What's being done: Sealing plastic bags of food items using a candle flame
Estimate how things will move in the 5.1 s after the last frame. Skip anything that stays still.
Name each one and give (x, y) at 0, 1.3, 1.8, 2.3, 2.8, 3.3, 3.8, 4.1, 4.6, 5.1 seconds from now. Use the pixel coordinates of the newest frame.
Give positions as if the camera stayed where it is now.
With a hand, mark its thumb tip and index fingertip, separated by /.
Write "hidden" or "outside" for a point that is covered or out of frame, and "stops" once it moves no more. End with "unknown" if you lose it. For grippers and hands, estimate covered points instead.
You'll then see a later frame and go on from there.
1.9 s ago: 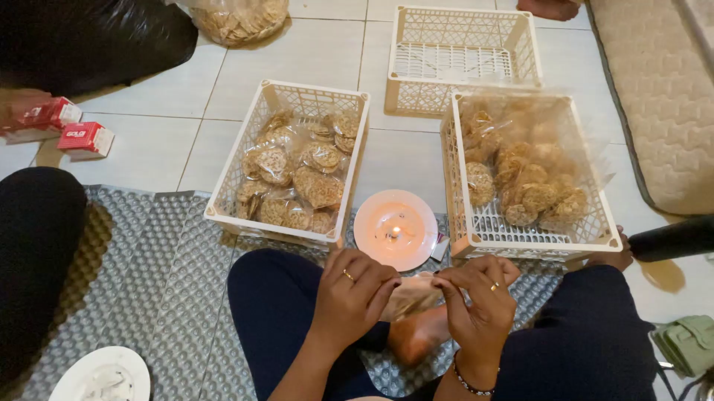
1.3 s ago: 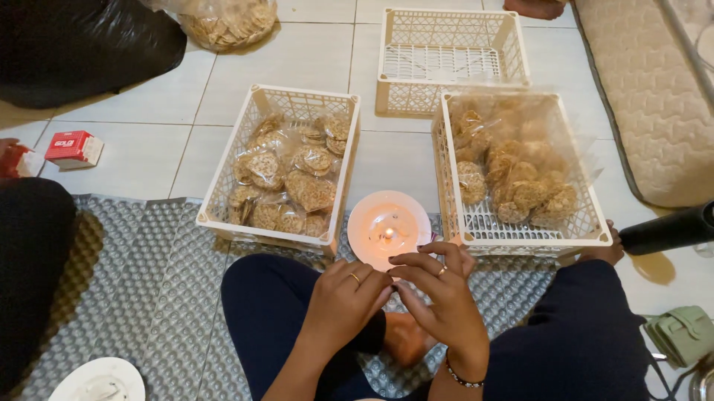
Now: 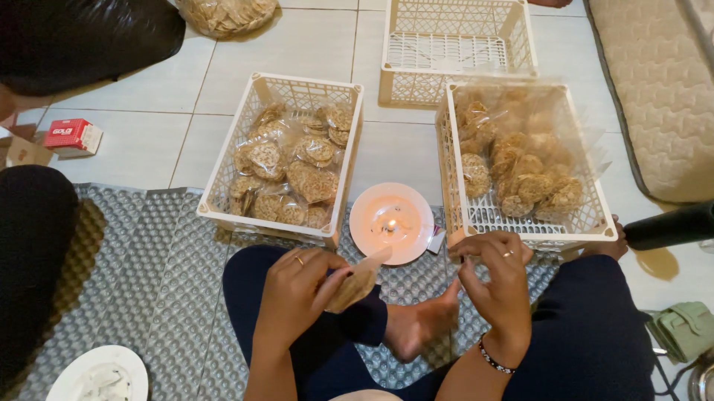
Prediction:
small clear plastic bag of round crackers: (355, 284) (371, 292) (375, 290) (379, 288) (371, 279) (363, 274) (366, 282) (371, 278) (406, 296) (399, 287)
left hand: (348, 269)/(341, 271) (372, 277)/(360, 279) (373, 276)/(363, 277) (378, 278)/(371, 277) (368, 276)/(360, 275) (358, 273)/(352, 273) (359, 272)/(355, 269) (356, 269)/(353, 270) (427, 301)/(425, 257) (434, 313)/(429, 307)
right hand: (465, 258)/(455, 252) (404, 268)/(411, 254) (415, 261)/(422, 247) (393, 270)/(392, 246) (402, 263)/(403, 237) (397, 260)/(402, 228) (371, 274)/(364, 273) (388, 266)/(386, 269) (401, 270)/(395, 264) (398, 297)/(402, 265)

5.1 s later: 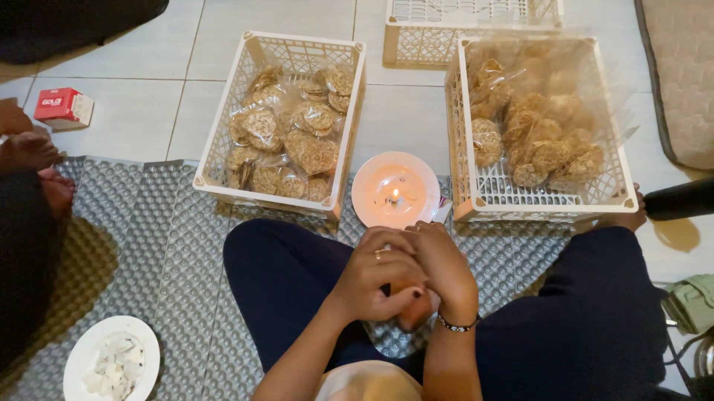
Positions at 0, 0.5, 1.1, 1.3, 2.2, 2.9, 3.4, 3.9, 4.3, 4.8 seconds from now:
small clear plastic bag of round crackers: (394, 262) (386, 253) (366, 250) (358, 252) (369, 242) (366, 240) (366, 241) (377, 243) (373, 245) (356, 246)
left hand: (428, 292)/(423, 285) (376, 240)/(368, 233) (358, 223)/(361, 225) (346, 228)/(350, 222) (354, 232)/(356, 231) (349, 232)/(344, 231) (349, 232)/(348, 229) (375, 233)/(376, 233) (370, 236)/(370, 235) (348, 235)/(345, 232)
right hand: (394, 272)/(399, 239) (393, 241)/(396, 241) (361, 242)/(369, 245) (357, 246)/(366, 248) (395, 234)/(391, 233) (385, 239)/(382, 226) (383, 231)/(382, 226) (381, 232)/(379, 228) (373, 235)/(371, 232) (354, 234)/(355, 232)

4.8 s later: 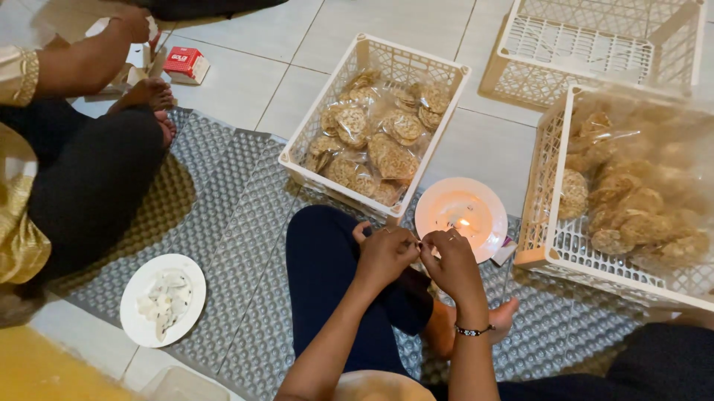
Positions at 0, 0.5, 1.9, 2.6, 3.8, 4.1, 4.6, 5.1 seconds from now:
small clear plastic bag of round crackers: (421, 261) (425, 265) (444, 264) (463, 262) (452, 274) (442, 270) (450, 268) (449, 267)
left hand: (416, 248)/(413, 244) (420, 250)/(417, 246) (414, 239)/(425, 240) (381, 231)/(392, 216) (441, 267)/(435, 269) (436, 265)/(432, 264) (433, 265)/(429, 267) (438, 263)/(440, 261)
right hand: (423, 249)/(423, 247) (437, 254)/(435, 260) (471, 267)/(470, 273) (490, 276)/(486, 275) (452, 266)/(450, 261) (447, 262)/(447, 263) (470, 263)/(467, 258) (455, 266)/(447, 258)

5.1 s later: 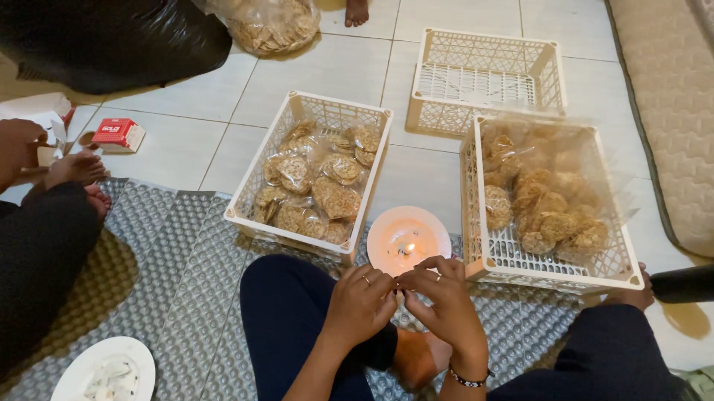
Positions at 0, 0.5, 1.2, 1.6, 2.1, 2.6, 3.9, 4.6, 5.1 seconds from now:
small clear plastic bag of round crackers: (400, 294) (423, 279) (413, 286) (415, 287) (405, 300) (414, 295) (406, 288) stops
left hand: (390, 292)/(391, 290) (284, 174)/(227, 126) (411, 277)/(407, 274) (411, 281)/(397, 280) (400, 286)/(392, 284) (405, 284)/(399, 284) (400, 285)/(395, 281) (381, 270)/(379, 275) (370, 273)/(369, 273)
right hand: (406, 292)/(397, 286) (428, 281)/(429, 281) (418, 280)/(417, 279) (416, 280)/(416, 278) (429, 283)/(424, 276) (442, 278)/(437, 267) (413, 279)/(409, 263) (425, 284)/(421, 282) (430, 284)/(425, 284)

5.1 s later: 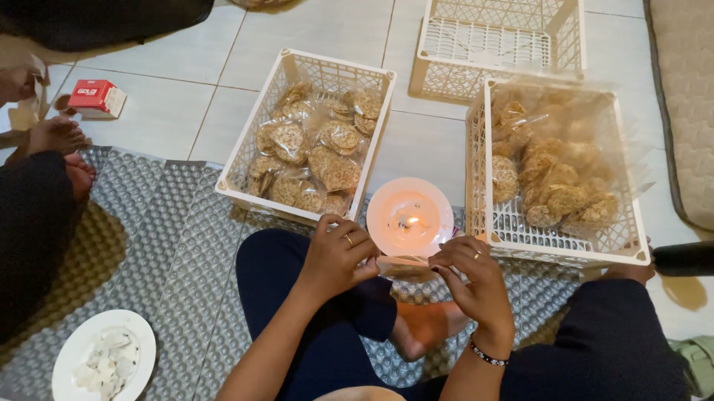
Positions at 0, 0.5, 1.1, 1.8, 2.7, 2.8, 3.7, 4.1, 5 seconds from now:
small clear plastic bag of round crackers: (404, 268) (400, 269) (402, 283) (406, 278) (418, 272) (416, 271) (410, 278) (408, 277) (418, 285)
left hand: (372, 252)/(371, 253) (373, 260)/(368, 260) (401, 275)/(386, 272) (402, 274)/(385, 273) (403, 276)/(381, 274) (399, 276)/(380, 275) (366, 272)/(362, 271) (369, 262)/(370, 242) (392, 268)/(394, 265)
right hand: (436, 265)/(430, 265) (430, 264)/(424, 268) (413, 269)/(408, 271) (419, 262)/(417, 265) (442, 253)/(438, 257) (441, 253)/(437, 258) (432, 254)/(427, 259) (423, 254)/(420, 262) (426, 250)/(427, 259)

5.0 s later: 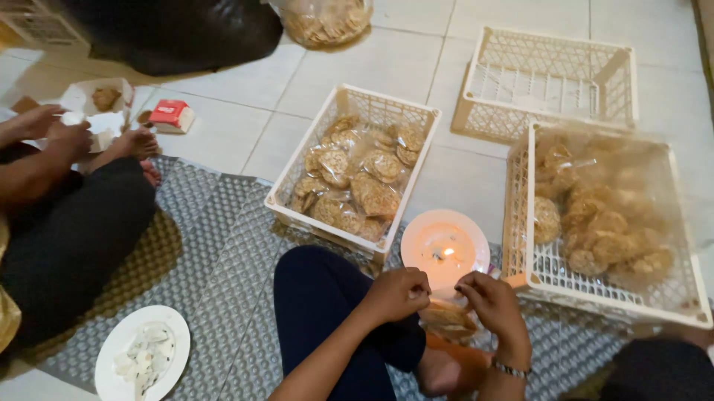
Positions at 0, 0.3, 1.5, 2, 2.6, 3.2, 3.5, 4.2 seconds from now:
small clear plastic bag of round crackers: (448, 319) (450, 316) (438, 298) (439, 295) stops
left hand: (423, 298)/(426, 295) (423, 297)/(420, 295) (438, 267)/(436, 267) (433, 263)/(431, 265) (429, 261)/(426, 263) (431, 257)/(428, 261) stops
right hand: (459, 284)/(459, 294) (458, 289)/(458, 292) (448, 268)/(446, 267) (449, 264)/(449, 264) (448, 263)/(447, 263) (451, 260)/(448, 262) (454, 260)/(451, 260) (455, 261)/(454, 260)

